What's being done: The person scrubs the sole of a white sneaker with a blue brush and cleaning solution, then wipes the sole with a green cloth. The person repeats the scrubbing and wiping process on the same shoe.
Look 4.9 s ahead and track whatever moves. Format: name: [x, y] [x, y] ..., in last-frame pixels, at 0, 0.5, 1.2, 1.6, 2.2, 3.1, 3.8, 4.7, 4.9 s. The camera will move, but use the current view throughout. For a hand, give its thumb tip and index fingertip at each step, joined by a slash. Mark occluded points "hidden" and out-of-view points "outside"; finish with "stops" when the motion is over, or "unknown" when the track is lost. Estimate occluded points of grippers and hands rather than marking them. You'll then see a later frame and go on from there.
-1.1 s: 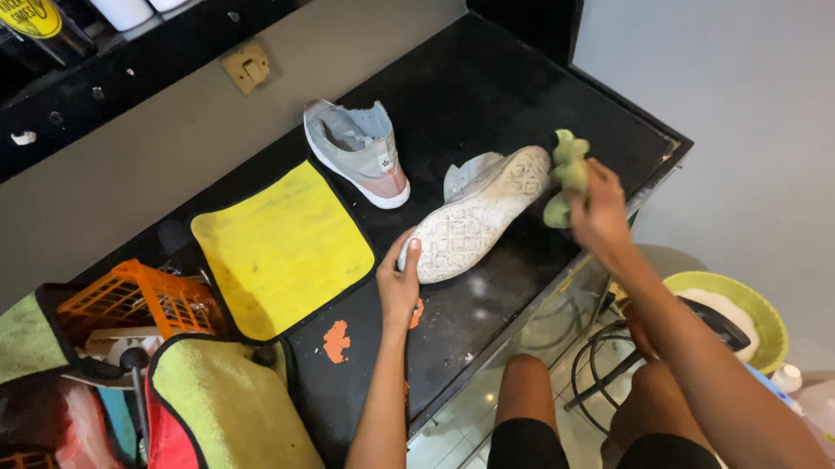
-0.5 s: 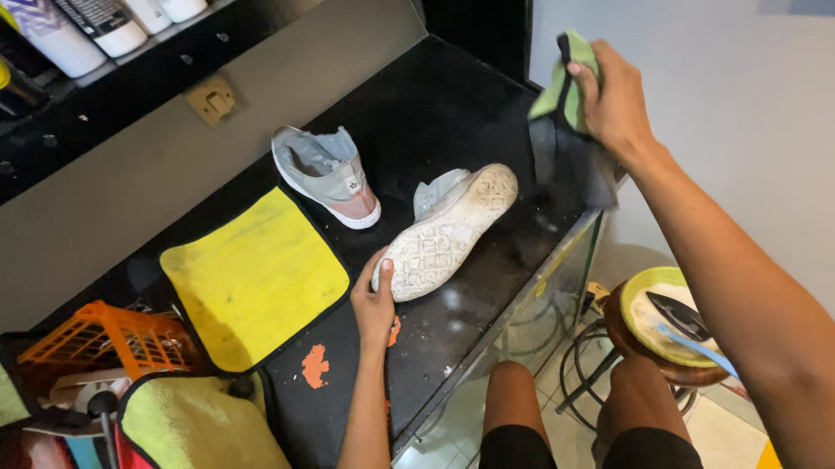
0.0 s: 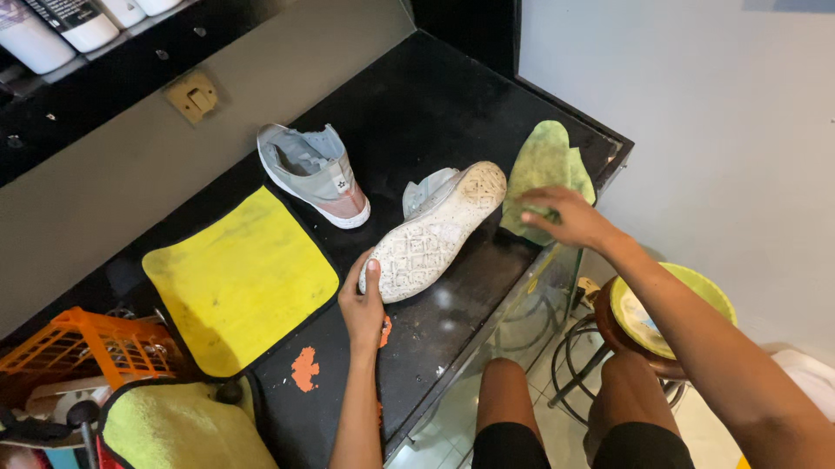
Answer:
white-soled gray sneaker: [431, 234] [434, 233] [447, 241] [446, 240] [455, 238] [452, 240] stops
blue brush: [698, 360] [698, 360] [698, 360] [698, 360] [704, 348] [710, 337] [687, 334] [701, 342] [705, 342]
left hand: [373, 260]/[374, 249] [371, 261]/[372, 249] [425, 311]/[396, 252] [428, 309]/[394, 250] [434, 303]/[402, 246] [431, 306]/[398, 248] [429, 304]/[393, 252] stops
right hand: [519, 213]/[512, 201] [500, 174]/[498, 171] [504, 204]/[514, 193] [501, 251]/[496, 243] [660, 314]/[665, 311] [667, 320]/[664, 322] [664, 322]/[665, 319] [647, 312]/[657, 316] [648, 309]/[659, 316]

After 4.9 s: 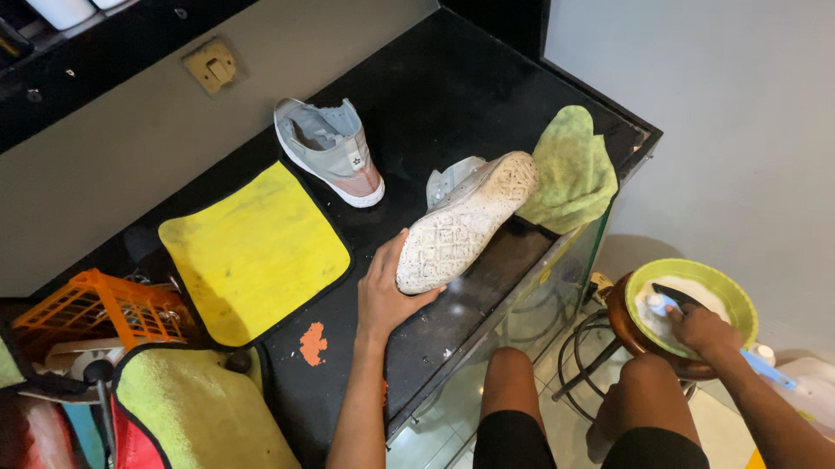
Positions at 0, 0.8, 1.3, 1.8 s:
blue brush: [724, 341] [720, 344] [714, 337] [576, 273]
right hand: [665, 305]/[676, 313] [662, 305]/[675, 314] [664, 296]/[673, 309] [550, 234]/[548, 253]

